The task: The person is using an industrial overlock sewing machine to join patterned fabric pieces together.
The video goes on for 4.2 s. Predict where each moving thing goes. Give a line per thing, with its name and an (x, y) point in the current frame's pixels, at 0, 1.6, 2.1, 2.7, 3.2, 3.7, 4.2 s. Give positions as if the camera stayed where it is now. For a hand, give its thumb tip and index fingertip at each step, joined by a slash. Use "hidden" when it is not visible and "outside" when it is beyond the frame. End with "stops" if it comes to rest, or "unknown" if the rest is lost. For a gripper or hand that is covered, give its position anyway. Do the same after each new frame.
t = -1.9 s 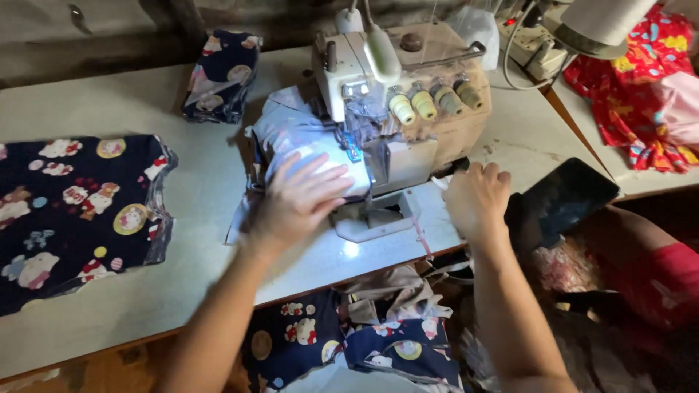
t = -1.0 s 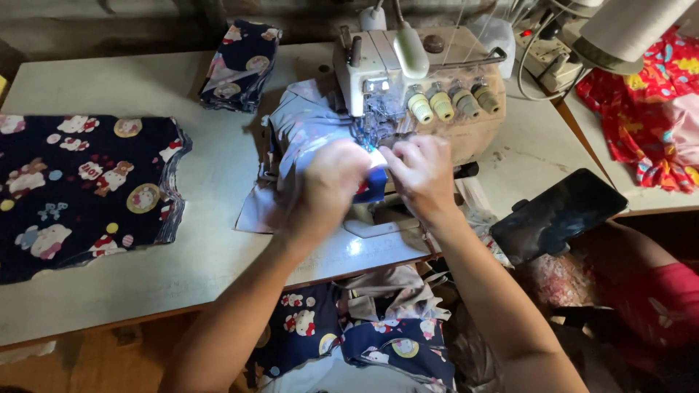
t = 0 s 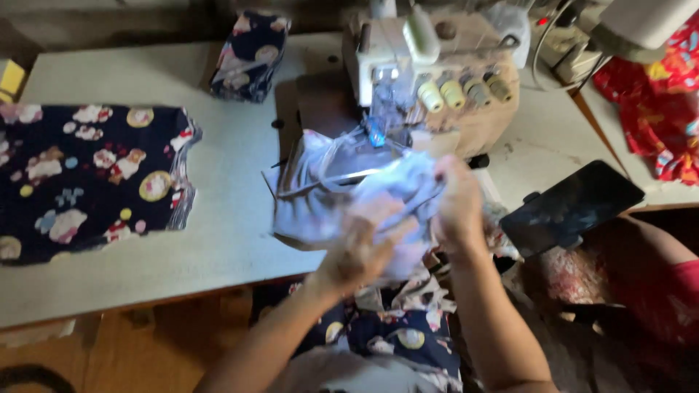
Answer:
inside-out patterned child's shirt: (366, 202) (581, 328) (564, 343) (409, 296) (257, 152) (291, 249) (282, 247)
left hand: (403, 235)/(413, 221) (607, 296)/(626, 294) (436, 302)/(424, 296) outside/(272, 367) outside (240, 230)/(227, 232) (240, 174)/(243, 162)

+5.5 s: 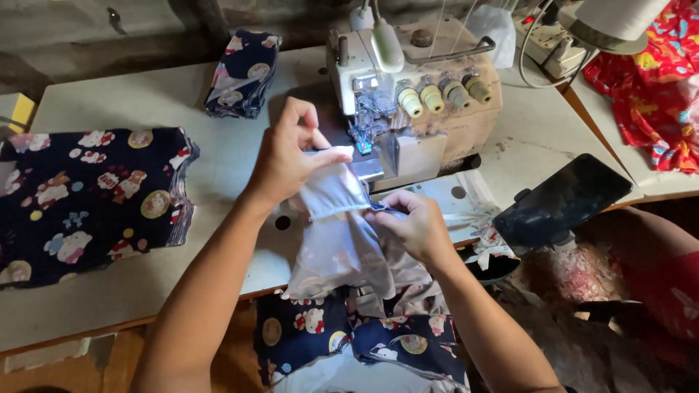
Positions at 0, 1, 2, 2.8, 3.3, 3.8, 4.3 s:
inside-out patterned child's shirt: (341, 235) (367, 245) (332, 220) (315, 173) (310, 178) (385, 239) (250, 218)
left hand: (349, 157)/(317, 127) (395, 183)/(379, 150) (374, 200)/(365, 167) (358, 183)/(339, 136) (297, 168)/(285, 179) (306, 242)/(303, 255) (349, 376)/(354, 369)
right hand: (369, 218)/(375, 209) (386, 217)/(390, 213) (370, 223)/(385, 224) (374, 201)/(383, 223) (374, 176)/(373, 200) (480, 167)/(461, 188) (422, 291)/(415, 296)

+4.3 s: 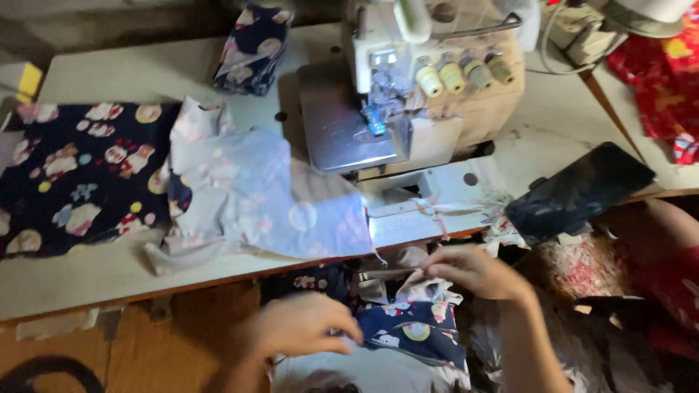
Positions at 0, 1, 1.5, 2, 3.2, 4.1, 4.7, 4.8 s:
navy patterned neckband strip: (399, 272) (409, 259) (407, 265) (392, 264) (407, 256) (409, 262) (393, 173) (384, 150)
left hand: (353, 349)/(359, 344) (393, 277)/(396, 272) (355, 253)/(352, 260) (365, 241)/(357, 249) (373, 272)/(374, 263) (391, 233)/(390, 234) (380, 162)/(378, 170) (374, 140)/(361, 131)
right hand: (429, 270)/(422, 275) (432, 260)/(431, 262) (440, 264)/(440, 267) (451, 302)/(448, 277) (471, 270)/(474, 278) (424, 225)/(420, 236) (397, 180)/(406, 150) (398, 152)/(414, 125)

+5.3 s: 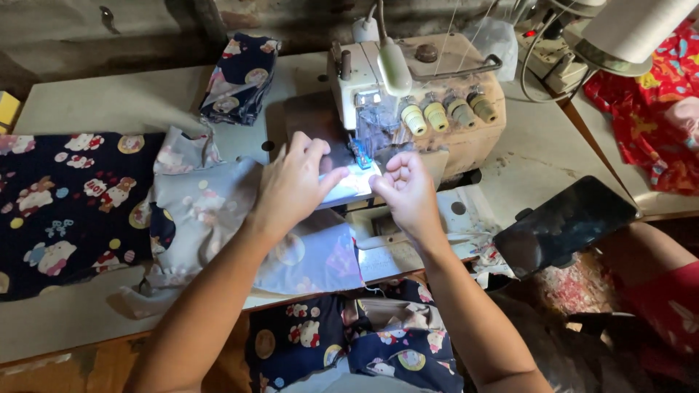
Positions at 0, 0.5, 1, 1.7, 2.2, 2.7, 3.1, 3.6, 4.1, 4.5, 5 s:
inside-out patterned child's shirt: (235, 213) (235, 213) (237, 229) (267, 357) (335, 244) (344, 227) (322, 265) (322, 265) (322, 265) (322, 265) (328, 245)
navy patterned neckband strip: (355, 181) (322, 171) (406, 190) (415, 220) (397, 262) (416, 219) (377, 230) (384, 312) (384, 213) (361, 249) (365, 203)
left hand: (343, 172)/(325, 156) (306, 180)/(293, 164) (175, 201)/(167, 195) (207, 301)/(226, 244) (351, 176)/(355, 173) (352, 235)/(353, 234) (395, 231)/(381, 231) (354, 268)/(343, 281) (361, 236)/(341, 240) (355, 231)/(349, 233) (356, 166)/(347, 169)
right hand: (371, 178)/(388, 167) (368, 188)/(374, 220) (414, 206)/(416, 194) (330, 280)/(350, 278) (396, 247)/(395, 245) (421, 239)/(420, 202) (397, 244)/(420, 236) (418, 325)/(384, 279) (406, 256)/(426, 261) (392, 249)/(388, 256) (380, 204)/(387, 216)

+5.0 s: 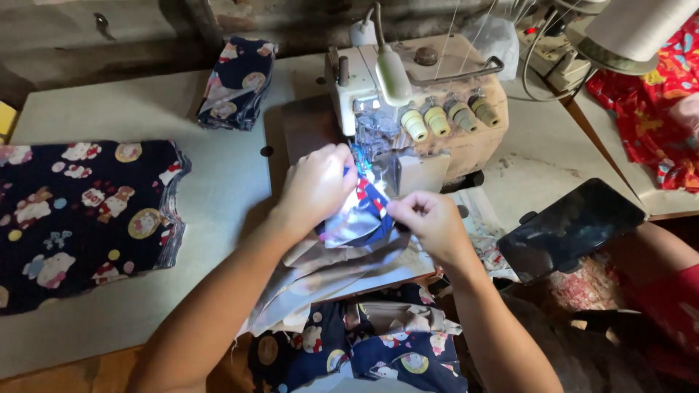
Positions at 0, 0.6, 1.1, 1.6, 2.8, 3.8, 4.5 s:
inside-out patterned child's shirt: (328, 257) (319, 262) (304, 297) (302, 301) (310, 292) (311, 351) (321, 249)
navy patterned neckband strip: (366, 207) (352, 191) (354, 188) (356, 187) (379, 207) (353, 200) (370, 194)
left hand: (356, 169)/(347, 172) (320, 220)/(324, 198) (330, 197)/(324, 187) (343, 197)/(344, 189) (349, 201)/(349, 188) (348, 254)/(326, 250) (345, 205)/(343, 197)
right hand: (381, 208)/(388, 221) (378, 186)/(386, 182) (372, 201)/(372, 195) (368, 206)/(367, 192) (402, 256)/(402, 259) (369, 230)/(377, 232) (385, 234)/(378, 238)

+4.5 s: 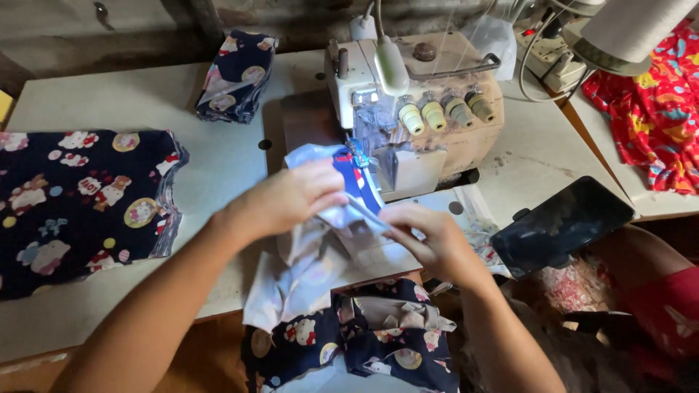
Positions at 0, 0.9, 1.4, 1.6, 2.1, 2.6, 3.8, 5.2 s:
inside-out patterned child's shirt: (317, 229) (312, 202) (315, 197) (314, 195) (311, 220) (316, 228) (318, 198) (312, 198)
navy patterned neckband strip: (366, 188) (347, 166) (356, 167) (344, 154) (348, 170) (338, 180) (342, 157) (312, 138)
left hand: (341, 198)/(339, 191) (315, 178)/(317, 159) (287, 132)/(316, 134) (303, 118)/(280, 119) (333, 211)/(320, 194) (328, 217)/(311, 212) (328, 174)/(330, 163) (321, 169)/(310, 172)
right hand: (379, 225)/(373, 229) (371, 192)/(366, 188) (379, 204)/(372, 201) (378, 197)/(372, 196) (369, 193)/(370, 193) (337, 221)/(351, 219) (371, 199)/(369, 196) (374, 193)/(366, 177)

